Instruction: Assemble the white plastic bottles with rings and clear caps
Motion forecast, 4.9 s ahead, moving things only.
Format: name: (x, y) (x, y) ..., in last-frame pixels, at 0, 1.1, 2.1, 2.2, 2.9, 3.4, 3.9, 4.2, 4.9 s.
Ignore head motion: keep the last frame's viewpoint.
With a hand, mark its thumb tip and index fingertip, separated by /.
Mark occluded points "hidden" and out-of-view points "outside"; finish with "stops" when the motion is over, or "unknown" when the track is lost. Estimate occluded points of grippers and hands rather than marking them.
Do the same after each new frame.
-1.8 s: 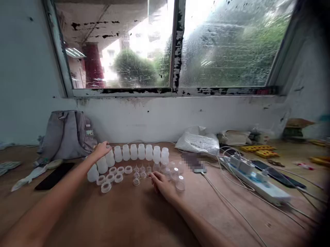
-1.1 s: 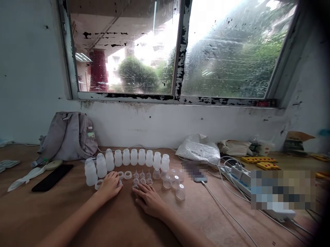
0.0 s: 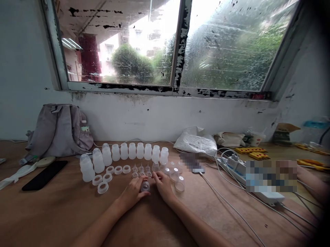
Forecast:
white plastic bottle: (116, 153) (116, 153) (116, 153) (116, 153) (118, 153) (137, 177) (139, 183) (140, 178) (140, 178)
white plastic screw ring: (145, 186) (151, 179) (151, 181) (151, 181) (155, 177) (151, 173) (152, 173) (152, 170) (147, 175)
clear silicone nipple: (145, 187) (150, 177) (150, 179) (150, 179) (155, 175) (151, 172) (153, 172) (154, 169) (150, 174)
left hand: (150, 195)/(149, 180) (147, 174)/(149, 175) (147, 187)/(149, 181) (146, 183)/(149, 179) (121, 154)/(120, 154) (137, 174)/(138, 172) (144, 180)/(137, 169) (143, 181)/(140, 170) (140, 181)/(141, 172)
right hand: (154, 172)/(152, 178) (153, 179)/(152, 178) (153, 182)/(152, 178) (154, 181)/(151, 177) (158, 181)/(150, 173) (153, 174)/(152, 165) (158, 169)/(161, 159) (157, 169)/(157, 167) (152, 173)/(152, 172)

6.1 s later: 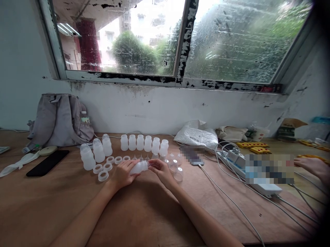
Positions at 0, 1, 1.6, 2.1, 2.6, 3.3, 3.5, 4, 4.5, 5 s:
white plastic bottle: (137, 168) (138, 169) (139, 171) (141, 171) (138, 166) (141, 172) (141, 175) (140, 183) (139, 184) (145, 175)
white plastic screw ring: (145, 165) (146, 167) (146, 169) (148, 166) (145, 161) (148, 168) (150, 171) (150, 178) (150, 179) (153, 171)
clear silicone nipple: (149, 165) (149, 167) (150, 168) (149, 163) (149, 159) (152, 166) (154, 169) (154, 176) hidden hidden
clear plastic cap: hidden hidden hidden hidden (162, 164) (154, 163) (154, 168) (155, 176) (155, 177) (156, 168)
left hand: (138, 173)/(140, 160) (139, 175)/(141, 162) (141, 178)/(143, 163) (147, 176)/(146, 165) (143, 171)/(140, 161) (145, 179)/(145, 167) (146, 181)/(147, 170) (147, 184)/(150, 179) (146, 184)/(150, 182) (148, 180)/(149, 170)
right hand: (149, 167)/(149, 163) (150, 164)/(153, 171) (152, 162)/(153, 171) (149, 167)/(149, 167) (161, 165)/(158, 158) (158, 157)/(158, 161) (156, 159)/(156, 164) (159, 165)/(157, 174) (158, 168)/(157, 177) (158, 164)/(155, 164)

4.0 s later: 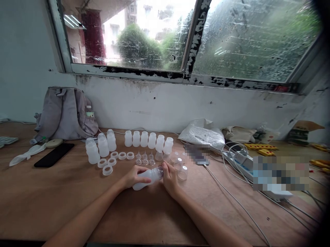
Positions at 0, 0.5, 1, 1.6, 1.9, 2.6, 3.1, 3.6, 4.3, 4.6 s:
white plastic bottle: (144, 179) (144, 180) (150, 171) (148, 167) (148, 166) (141, 155) (121, 138) stops
white plastic screw ring: (155, 175) (155, 176) (157, 168) (151, 158) (149, 158) (141, 147) (121, 131) stops
white plastic screw ring: (107, 170) (107, 170) (107, 170) (107, 170) (107, 170) (107, 170) (107, 170) (107, 170) (109, 170) (122, 169)
clear silicone nipple: (159, 173) hidden hidden (152, 154) (149, 153) hidden hidden hidden hidden hidden
clear plastic cap: (160, 173) (160, 174) (162, 166) (152, 155) (149, 154) (141, 142) (121, 128) stops
left hand: (152, 181)/(154, 175) (151, 181)/(154, 179) (153, 177)/(154, 166) (150, 171)/(148, 160) (149, 171)/(148, 164) (143, 141)/(142, 138) (125, 128)/(122, 127) (123, 129)/(120, 128) (109, 168)/(107, 169) (120, 172)/(121, 172)
right hand: (164, 163)/(162, 172) (164, 166)/(162, 174) (164, 162)/(160, 161) (155, 164)/(153, 155) (154, 165)/(150, 157) (160, 163)/(160, 158) (157, 164)/(157, 160) (156, 164)/(155, 161) (156, 164)/(153, 163) (156, 164)/(154, 163)

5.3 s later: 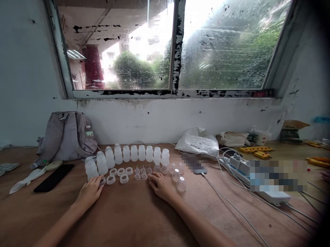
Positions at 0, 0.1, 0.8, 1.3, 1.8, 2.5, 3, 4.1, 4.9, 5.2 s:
white plastic bottle: (126, 154) (126, 154) (126, 154) (126, 154) (126, 154) (126, 154) (126, 152) (143, 183) (144, 179) (143, 180)
white plastic screw ring: (102, 180) (101, 181) (146, 184) (147, 185) (149, 179) (150, 182) (156, 178) (156, 173) (150, 176) (150, 176)
clear silicone nipple: (150, 176) (150, 177) (148, 189) (148, 187) (149, 178) (151, 181) (156, 177) (156, 173) (154, 175) (154, 175)
left hand: (102, 184)/(104, 177) (101, 185)/(103, 179) (144, 188)/(149, 187) (149, 185)/(149, 182) (146, 175)/(147, 176) (146, 189)/(151, 182) (132, 156)/(132, 151) (147, 184)/(143, 171) (144, 184)/(145, 173) (144, 184)/(145, 173)
right hand: (151, 182)/(147, 176) (152, 180)/(148, 177) (156, 177)/(152, 177) (157, 181)/(150, 178) (153, 180)/(152, 179) (155, 182)/(152, 178) (157, 178)/(153, 175) (161, 169)/(156, 167) (156, 173)/(155, 170) (156, 173)/(156, 173)

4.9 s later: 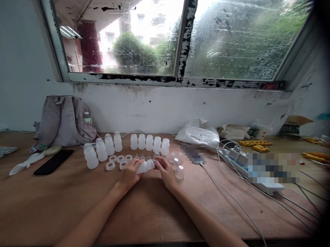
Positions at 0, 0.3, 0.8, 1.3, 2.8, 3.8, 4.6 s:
white plastic bottle: (143, 167) (143, 167) (142, 167) (143, 169) (143, 178) (143, 166) (144, 170)
clear plastic cap: (175, 164) (175, 164) (175, 164) (175, 164) (175, 164) (171, 159) (157, 164)
left hand: (143, 171)/(145, 161) (144, 171)/(145, 161) (143, 170)/(144, 160) (145, 173)/(146, 162) (149, 175)/(151, 174) (149, 172)/(144, 161) (149, 175)/(147, 163)
right hand: (157, 161)/(155, 159) (157, 161)/(156, 162) (157, 161)/(155, 163) (158, 160)/(160, 170) (154, 166)/(148, 162) (171, 155)/(171, 154) (162, 158)/(158, 158)

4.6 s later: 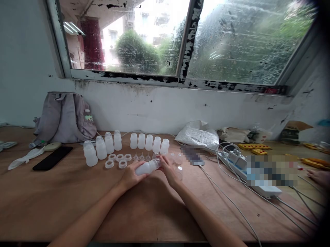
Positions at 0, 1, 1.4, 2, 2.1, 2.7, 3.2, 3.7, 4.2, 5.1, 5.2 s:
white plastic bottle: (143, 169) (150, 173) (147, 165) (145, 165) (145, 165) (128, 141) stops
white plastic screw ring: (152, 165) (157, 166) (151, 156) (145, 157) (145, 157) (128, 134) stops
white plastic screw ring: (123, 164) (123, 164) (123, 164) (123, 164) (123, 164) (123, 164) (123, 164) (122, 164) (122, 164) (133, 162) (134, 165)
clear silicone nipple: (156, 163) (153, 155) (152, 152) (145, 154) (146, 154) hidden hidden hidden hidden hidden hidden
clear plastic cap: (156, 163) (160, 163) (152, 153) (145, 153) (146, 153) (128, 130) stops
clear plastic cap: (179, 173) (179, 173) (179, 173) (179, 173) (179, 173) (179, 173) (179, 173) (179, 173) (178, 171) (169, 163) (169, 163)
left hand: (148, 174)/(147, 162) (153, 178)/(153, 165) (148, 170)/(146, 158) (145, 157)/(143, 147) (147, 155)/(147, 148) (130, 130)/(127, 128) (128, 132)/(126, 128) (128, 156)/(126, 158) (127, 164)/(125, 162) (133, 166)/(130, 164) (135, 169)/(131, 166)
right hand: (161, 158)/(157, 158) (160, 161)/(158, 158) (162, 157)/(160, 155) (157, 161)/(156, 160) (157, 161)/(156, 160) (156, 162)/(154, 163) (153, 165)/(152, 165) (153, 166)/(150, 167) (177, 167)/(176, 163) (143, 164)/(144, 163) (143, 169)/(142, 166)

